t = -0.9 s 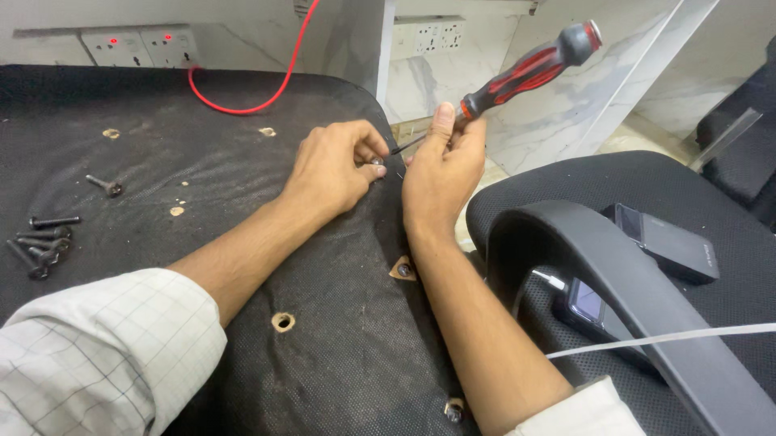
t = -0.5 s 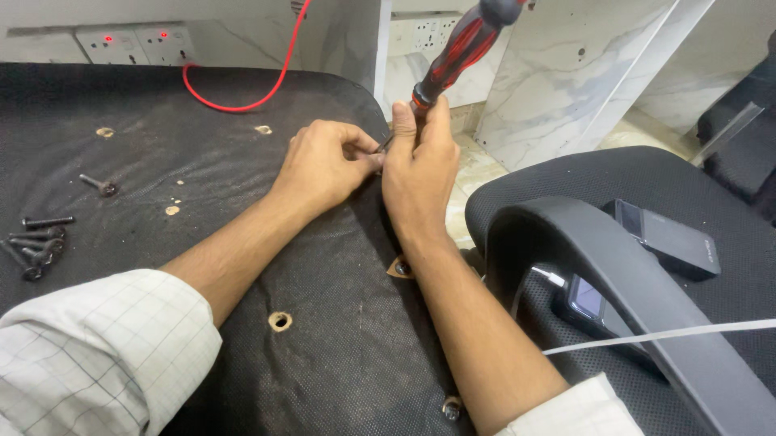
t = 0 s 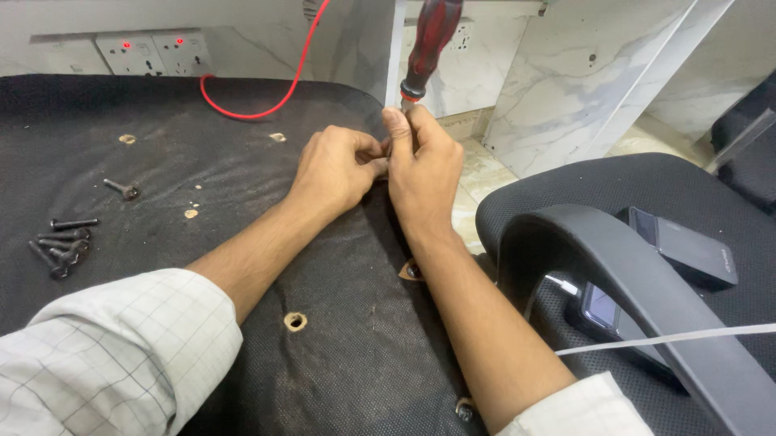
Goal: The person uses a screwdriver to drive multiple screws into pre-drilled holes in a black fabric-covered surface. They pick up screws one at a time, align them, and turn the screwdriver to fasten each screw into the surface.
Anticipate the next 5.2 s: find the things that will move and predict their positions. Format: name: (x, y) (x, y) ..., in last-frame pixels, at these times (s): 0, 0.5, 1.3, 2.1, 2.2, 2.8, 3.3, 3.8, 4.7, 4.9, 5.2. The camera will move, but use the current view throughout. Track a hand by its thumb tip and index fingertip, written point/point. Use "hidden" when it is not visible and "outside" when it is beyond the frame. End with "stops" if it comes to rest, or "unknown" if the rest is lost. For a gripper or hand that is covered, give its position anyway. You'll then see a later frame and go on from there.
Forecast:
right hand: (390, 110)/(391, 130) (389, 117)/(396, 129) (394, 119)/(387, 115) (387, 117)/(388, 115) (389, 117)/(384, 111) (397, 118)/(401, 124) (393, 119)/(399, 128) (390, 122)/(396, 130) (388, 120)/(393, 125) (391, 117)/(384, 113) (390, 119)/(390, 125)

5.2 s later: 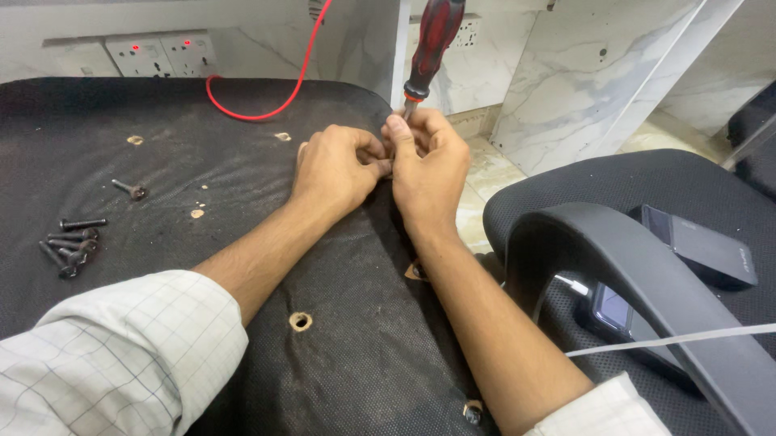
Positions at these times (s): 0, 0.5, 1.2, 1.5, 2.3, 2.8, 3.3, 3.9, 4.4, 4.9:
red and black screwdriver: (421, 78) (413, 75) (415, 79) (421, 78) (421, 84) (414, 81) (420, 84) (400, 80) (413, 83) (419, 83)

